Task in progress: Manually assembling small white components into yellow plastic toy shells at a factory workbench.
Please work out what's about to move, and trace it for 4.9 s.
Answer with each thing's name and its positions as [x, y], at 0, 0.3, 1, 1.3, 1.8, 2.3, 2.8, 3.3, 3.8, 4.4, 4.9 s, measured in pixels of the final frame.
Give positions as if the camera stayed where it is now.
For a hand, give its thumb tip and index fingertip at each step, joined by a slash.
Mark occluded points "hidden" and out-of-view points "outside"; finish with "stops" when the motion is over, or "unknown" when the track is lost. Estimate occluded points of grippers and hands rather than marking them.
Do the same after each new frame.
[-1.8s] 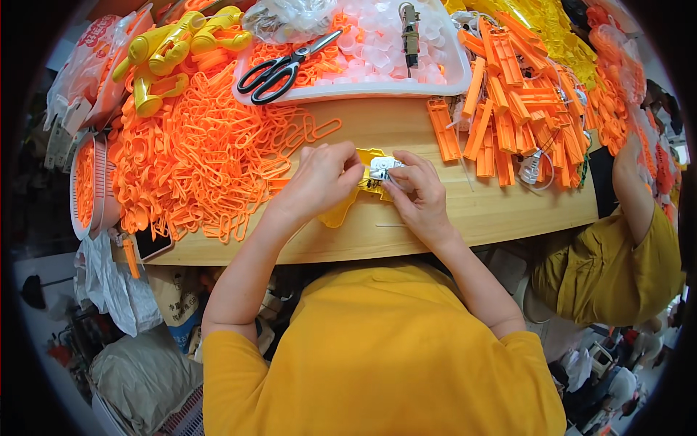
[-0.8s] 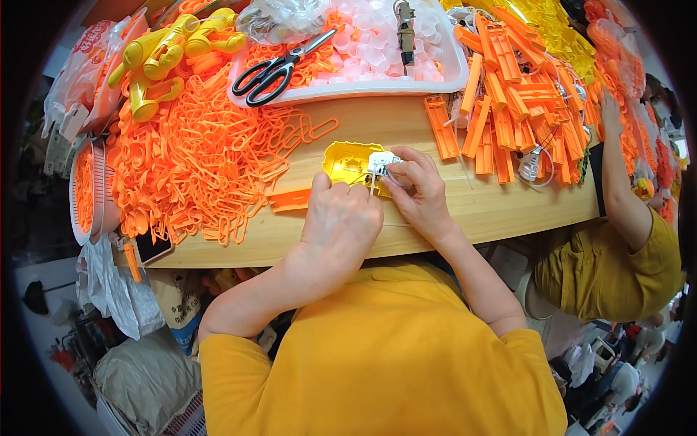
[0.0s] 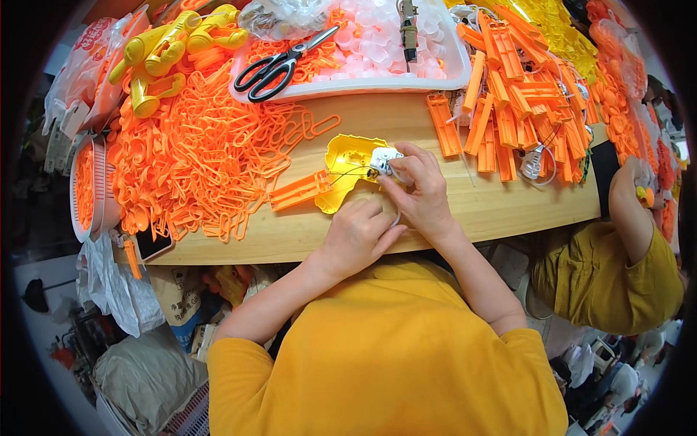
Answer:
yellow toy gun shell half: [348, 161] [358, 148] [369, 147] [370, 147] [369, 150] [353, 160] [363, 155] [361, 150] [355, 153] [337, 162] [337, 162]
orange battery compartment: [300, 191] [287, 194] hidden hidden hidden [328, 179] [347, 163] [347, 164] [345, 173] [339, 182] [338, 184]
left hand: [390, 225]/[386, 218] [360, 178]/[371, 159] [366, 160]/[364, 157] [363, 162]/[362, 158] [368, 164]/[354, 153] [323, 197]/[328, 159] [351, 176]/[343, 145] [351, 171]/[347, 145] [348, 183]/[343, 153] [327, 49]/[326, 51] [319, 65]/[327, 64]

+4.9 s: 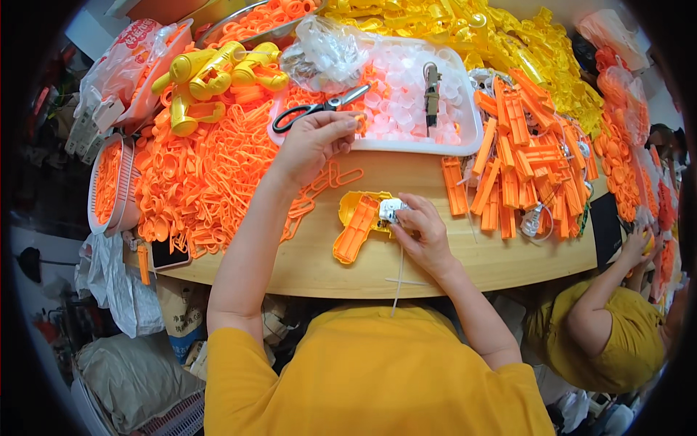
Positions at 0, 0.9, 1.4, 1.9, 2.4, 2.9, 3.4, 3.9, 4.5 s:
yellow toy gun shell half: [356, 209] [357, 204] [358, 201] [368, 208] [373, 214] [368, 201] stops
white motor mechanism with tube: [391, 210] [390, 210] [390, 209] [390, 208] [405, 197] stops
orange battery compartment: [356, 230] [366, 214] [366, 211] [356, 227] [380, 234] [374, 229] stops
orange ring trigger: [358, 123] [375, 236] [374, 235] [372, 234] [398, 230] hidden hidden hidden hidden
battery tester with prongs: [431, 96] [431, 96] [431, 96] [431, 90] [342, 98] [363, 160] [358, 161] [410, 92] [414, 91]
left hand: [351, 120]/[358, 120] [368, 244]/[370, 240] [375, 242]/[375, 238] [454, 101]/[415, 96] [354, 79]/[353, 102] [389, 166]/[366, 154] [385, 167]/[361, 159] [439, 106]/[403, 95] [320, 103]/[317, 93]
right hand: [395, 226]/[401, 212] [395, 224]/[399, 210] [394, 224]/[400, 210] [395, 225]/[398, 210] [411, 220]/[411, 205] [389, 238]/[402, 234] [390, 238]/[402, 237] [392, 238]/[404, 238] [389, 222]/[402, 222]

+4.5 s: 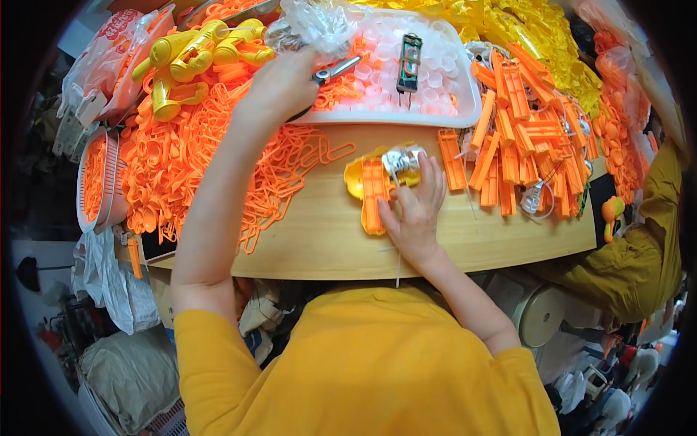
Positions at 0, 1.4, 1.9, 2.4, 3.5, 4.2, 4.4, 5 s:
black-handled scissors: [317, 80] [337, 264] [350, 279] [364, 287] [297, 111] [312, 93] stops
translucent round cap: hidden hidden hidden hidden hidden hidden [449, 84] [429, 187]
left hand: [308, 77]/[305, 68] [335, 302]/[336, 258] [347, 304]/[344, 280] [358, 310]/[357, 287] [294, 124]/[290, 107] [388, 209]/[400, 199] [388, 239]/[388, 231] [407, 199]/[408, 191]
right hand: [384, 200]/[397, 199] [404, 227]/[420, 224] [404, 245]/[413, 249] [397, 262]/[407, 265] [441, 123]/[441, 113] [437, 73]/[447, 70] [438, 88]/[446, 81] [440, 191]/[437, 173]

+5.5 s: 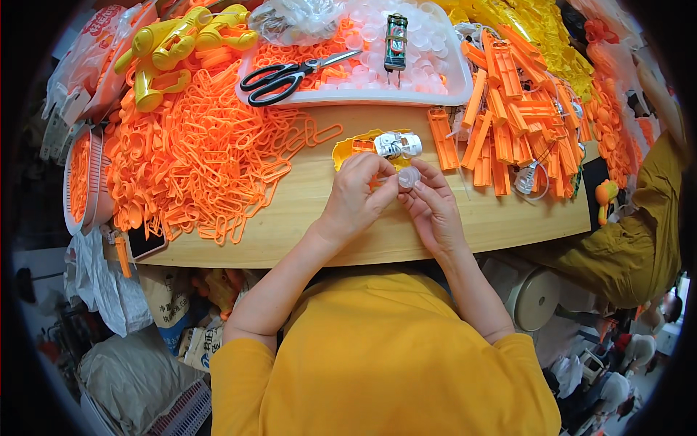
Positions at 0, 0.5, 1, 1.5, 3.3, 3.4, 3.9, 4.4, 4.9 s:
yellow toy gun shell half: [354, 150] [354, 150] [354, 150] [354, 150] [351, 149] [348, 149] [356, 149] [321, 158] [332, 162]
white motor mechanism with tube: [397, 145] [397, 145] [397, 145] [397, 145] [383, 146] [380, 146] [366, 148] [366, 153] [366, 157]
orange battery compartment: [364, 149] [364, 149] [364, 149] [364, 149] [355, 208] [352, 208] hidden hidden hidden
translucent round cap: [408, 177] [406, 177] [402, 178] [404, 176] [372, 176] [371, 177] [379, 169] [389, 177] [388, 179]
left hand: [391, 178]/[388, 173] [395, 182]/[392, 178] [392, 185]/[391, 180] [395, 192]/[396, 173] [371, 184]/[376, 155] [369, 183]/[374, 154] [370, 177]/[377, 156] [378, 180]/[384, 173] [376, 195]/[388, 183]
right hand: [418, 184]/[414, 160] [412, 187]/[410, 162] [407, 188]/[406, 163] [407, 188]/[409, 164] [419, 168]/[391, 136] [417, 168]/[390, 137] [394, 175]/[373, 145] [395, 175]/[375, 147] [396, 181]/[375, 153]

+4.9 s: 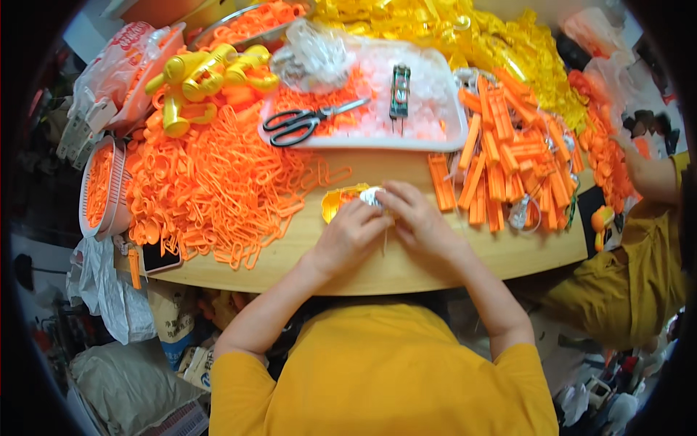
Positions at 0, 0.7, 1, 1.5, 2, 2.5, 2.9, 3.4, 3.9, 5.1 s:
yellow toy gun shell half: [341, 201] [345, 202] [357, 202] [357, 202] [357, 202] [357, 202] [357, 202] [357, 202] [362, 215] [384, 208]
white motor mechanism with tube: [371, 197] [374, 199] [392, 194] [392, 194] [392, 194] [392, 194] [392, 194] [392, 194] hidden hidden
yellow toy gun shell half: hidden hidden hidden [422, 18] [435, 56] [362, 182] [344, 182] [372, 194] [377, 198] [388, 227]
left hand: [380, 232]/[391, 221] [378, 233]/[382, 216] [381, 236]/[385, 218] [383, 234]/[387, 217] [385, 225]/[387, 208] [331, 178]/[373, 176] [348, 196]/[338, 164] [367, 213]/[361, 173] [370, 217]/[368, 177] [380, 240]/[389, 209]
right hand: [398, 219]/[380, 193] [405, 223]/[382, 194] [425, 67]/[418, 47] [438, 26]/[445, 27] [454, 66]/[439, 64] [366, 234]/[359, 224] [405, 224]/[411, 204] [418, 207]/[413, 201] [416, 206]/[410, 202] [394, 224]/[409, 198]

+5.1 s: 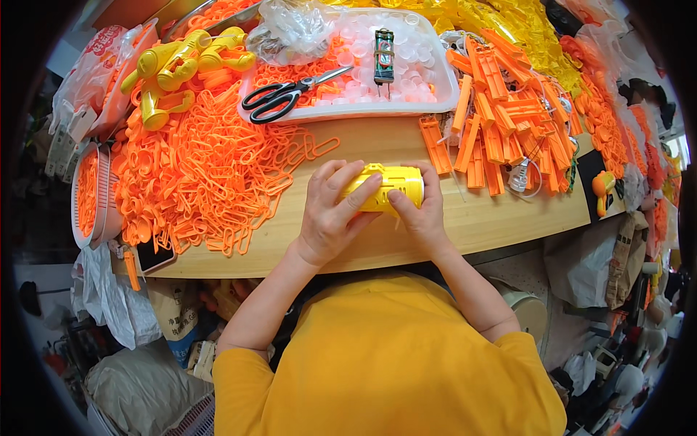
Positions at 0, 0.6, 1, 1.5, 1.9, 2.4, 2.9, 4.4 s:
yellow toy gun shell half: [376, 178] [378, 191] [388, 189] [398, 168] [372, 207] [357, 199] [393, 200] [354, 145]
white motor mechanism with tube: hidden [430, 208] [440, 215] [424, 234] [411, 249] [404, 219] [425, 167] hidden
orange battery compartment: hidden [347, 230] [357, 207] [369, 178] [340, 203] hidden hidden hidden
orange ring trigger: hidden hidden hidden [395, 189] [360, 216] [339, 199] [375, 197] [326, 127]
translucent round cap: hidden hidden hidden hidden [389, 242] [371, 207] hidden hidden
yellow toy gun shell half: [381, 196] [380, 210] [386, 208] [406, 158] [364, 223] [357, 216] [398, 212] [358, 140]
left hand: [375, 211]/[380, 176] [324, 159]/[350, 177] [326, 163]/[360, 172] [358, 190]/[370, 149] [319, 177]/[333, 180] [267, 149]/[300, 173] [316, 181]/[339, 197] [328, 172]/[317, 131]
right hand: [387, 193]/[401, 165] [389, 218]/[410, 181] [396, 221]/[424, 179] [445, 166]/[426, 159] [405, 200]/[366, 219] [395, 195]/[356, 222] [396, 209]/[405, 170] [367, 106]/[359, 99]

